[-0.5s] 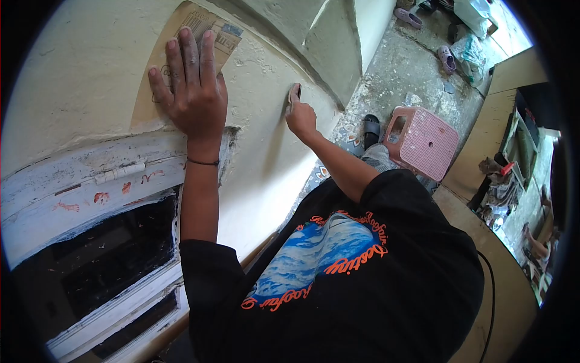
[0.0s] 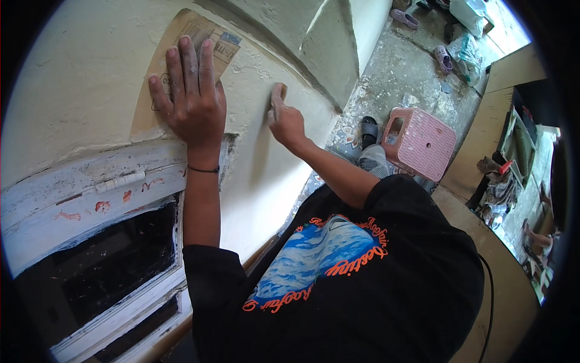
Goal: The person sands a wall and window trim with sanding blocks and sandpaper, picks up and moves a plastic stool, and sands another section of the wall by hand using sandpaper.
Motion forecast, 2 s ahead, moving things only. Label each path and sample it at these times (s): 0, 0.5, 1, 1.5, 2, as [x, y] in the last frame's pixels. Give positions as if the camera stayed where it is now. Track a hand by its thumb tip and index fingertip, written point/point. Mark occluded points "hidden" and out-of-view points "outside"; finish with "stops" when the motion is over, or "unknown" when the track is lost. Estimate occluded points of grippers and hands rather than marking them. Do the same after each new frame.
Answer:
small folded sandpaper pad: [278, 93] [270, 95] [287, 102] [291, 103] [294, 102]
right hand: [276, 114]/[283, 86] [271, 116]/[274, 88] [283, 120]/[291, 93] [289, 120]/[296, 94] [294, 118]/[297, 94]

